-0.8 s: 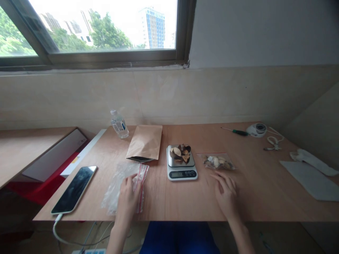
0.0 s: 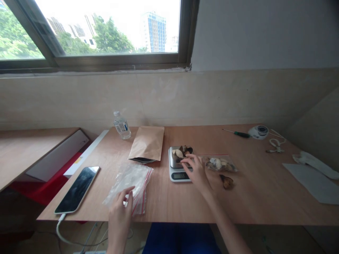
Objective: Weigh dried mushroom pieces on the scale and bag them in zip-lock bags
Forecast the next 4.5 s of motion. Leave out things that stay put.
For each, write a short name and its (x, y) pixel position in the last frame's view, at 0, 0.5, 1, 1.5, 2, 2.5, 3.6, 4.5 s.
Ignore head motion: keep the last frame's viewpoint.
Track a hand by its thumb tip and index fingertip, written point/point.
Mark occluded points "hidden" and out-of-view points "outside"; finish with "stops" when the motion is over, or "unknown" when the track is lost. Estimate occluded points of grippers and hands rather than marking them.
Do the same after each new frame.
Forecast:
brown kraft paper pouch: (147, 145) (147, 145) (147, 145) (147, 145) (147, 145) (147, 145) (148, 138) (154, 145)
empty clear zip-lock bag: (130, 183) (136, 181) (149, 184) (150, 182) (151, 182) (150, 185) (135, 187) (137, 192)
dark oval mushroom piece: (180, 161) (212, 181) stops
left hand: (133, 193)/(135, 189) (140, 191)/(140, 184) (159, 198)/(160, 185) (161, 194)/(164, 191) (142, 185)/(141, 185) (147, 182)/(146, 185) (136, 161)/(132, 156) (148, 150)/(150, 148)
right hand: (185, 163)/(182, 163) (211, 184)/(208, 180) (162, 187)/(156, 186) (165, 186)/(157, 185) (183, 182)/(176, 176) (199, 177)/(194, 173) (158, 142)/(157, 143) (162, 159)/(157, 160)

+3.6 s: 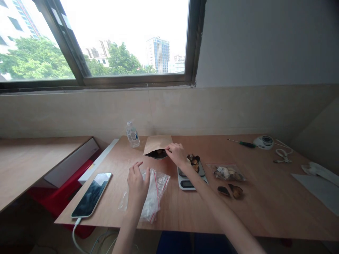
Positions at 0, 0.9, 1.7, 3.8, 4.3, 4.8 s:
brown kraft paper pouch: (158, 146) (165, 153) stops
left hand: (148, 168)/(143, 163) (159, 157)/(160, 156) (160, 158)/(161, 157) (158, 160)/(160, 158) (157, 159)/(158, 157) (156, 159)/(157, 157)
right hand: (167, 150)/(166, 152) (171, 167)/(166, 168) (168, 161)/(162, 156) unknown

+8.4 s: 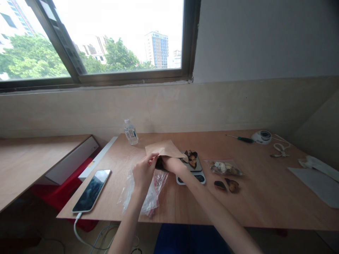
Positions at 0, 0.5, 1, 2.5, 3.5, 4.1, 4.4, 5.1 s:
brown kraft paper pouch: (164, 150) (164, 151) (163, 151) (155, 154) (156, 149) stops
empty clear zip-lock bag: (149, 193) (149, 193) (149, 193) (149, 193) (144, 184) (144, 187) (146, 186) (146, 185)
tan triangular mushroom piece: (193, 163) (193, 163) (193, 163) hidden (211, 174) (212, 177) stops
pale rounded mushroom piece: hidden hidden hidden (184, 166) hidden (192, 164) (190, 169) (193, 163)
left hand: (157, 157)/(158, 155) (156, 157)/(157, 156) (156, 159)/(158, 157) (141, 151)/(141, 151) (152, 189)/(156, 185) (153, 196)/(156, 187) (158, 197)/(159, 188) (159, 195)/(162, 189)
right hand: (160, 159)/(157, 154) (163, 162)/(161, 163) (160, 167)/(156, 166) (183, 159)/(181, 159) (213, 177)/(216, 176) (189, 163)/(194, 157) (210, 185)/(210, 175) (193, 165)/(193, 158)

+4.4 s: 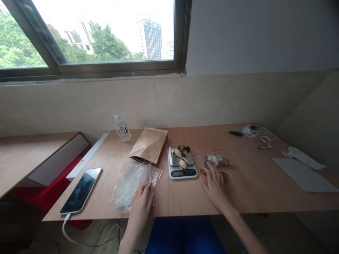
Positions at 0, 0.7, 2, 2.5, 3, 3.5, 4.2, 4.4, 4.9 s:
empty clear zip-lock bag: (137, 183) (137, 183) (138, 182) (139, 181) (139, 179) (138, 181) (153, 181) (148, 183) (150, 183)
pale rounded mushroom piece: (183, 164) (186, 158) (190, 157) stops
dark curled mushroom piece: (188, 150) (188, 150) (188, 150) (187, 149) (212, 168) (215, 177) stops
left hand: (152, 193)/(153, 184) (153, 190)/(156, 185) (153, 187)/(155, 186) (154, 189)/(155, 188) (153, 188)/(151, 181) (154, 183)/(155, 186) (154, 190)/(151, 186) (149, 195)/(146, 192) (148, 197)/(143, 194)
right hand: (202, 178)/(202, 169) (186, 160)/(186, 153) (207, 158)/(199, 150) (186, 147)/(181, 146) (213, 166)/(208, 165) (200, 183)/(195, 180) (189, 187)/(183, 183) (205, 170)/(200, 166) (201, 171)/(199, 166)

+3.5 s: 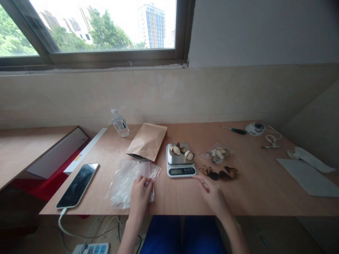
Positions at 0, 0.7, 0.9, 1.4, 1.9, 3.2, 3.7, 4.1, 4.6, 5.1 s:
empty clear zip-lock bag: (133, 180) (144, 183) (140, 185) (141, 186) (143, 186) (143, 188) (140, 186) (137, 187) (138, 188) (134, 189)
dark oval mushroom piece: (224, 175) (224, 175) (224, 175) (224, 175) (224, 175) (224, 175) (224, 175) (223, 174) (184, 160) (174, 157)
tan triangular mushroom piece: (204, 170) (204, 170) (204, 170) (203, 169) (202, 171) (175, 161) (198, 171) (211, 178) stops
left hand: (152, 180)/(153, 183) (150, 188)/(147, 184) (145, 193)/(142, 189) (143, 195)/(139, 191) (148, 196)/(145, 192) (146, 198)/(144, 195) (144, 197)/(141, 194) (140, 198)/(137, 194) (140, 201)/(137, 197) (135, 200)/(132, 197)
right hand: (199, 182)/(193, 178) (187, 186)/(180, 181) (204, 168)/(199, 164) (200, 169)/(198, 164) (201, 172)/(197, 167) (178, 164)/(173, 159) (200, 176)/(196, 172) (229, 180)/(222, 174) (186, 164)/(184, 164) (197, 185)/(191, 178)

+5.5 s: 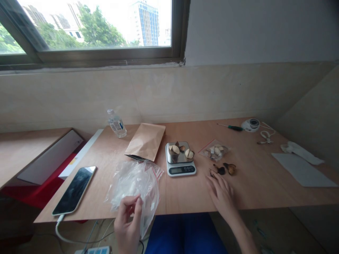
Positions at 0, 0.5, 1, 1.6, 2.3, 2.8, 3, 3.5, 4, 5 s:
empty clear zip-lock bag: (138, 190) (155, 184) (159, 173) (163, 159) (152, 166) (142, 177) (146, 178) (141, 179) stops
left hand: (141, 201)/(138, 201) (161, 191)/(159, 193) (147, 173)/(146, 174) (153, 155)/(153, 158) (143, 162)/(142, 165) (132, 173)/(131, 176) (136, 175)/(135, 177) (130, 176)/(130, 179) (129, 177)/(128, 180) (128, 178)/(127, 181)
right hand: (209, 184)/(207, 177) (170, 189)/(172, 177) (180, 168)/(180, 163) (187, 153)/(186, 146) (186, 156)/(187, 148) (204, 171)/(203, 164) (209, 174)/(205, 171) (208, 174)/(203, 173) (185, 168)/(178, 160) (201, 163)/(196, 160)

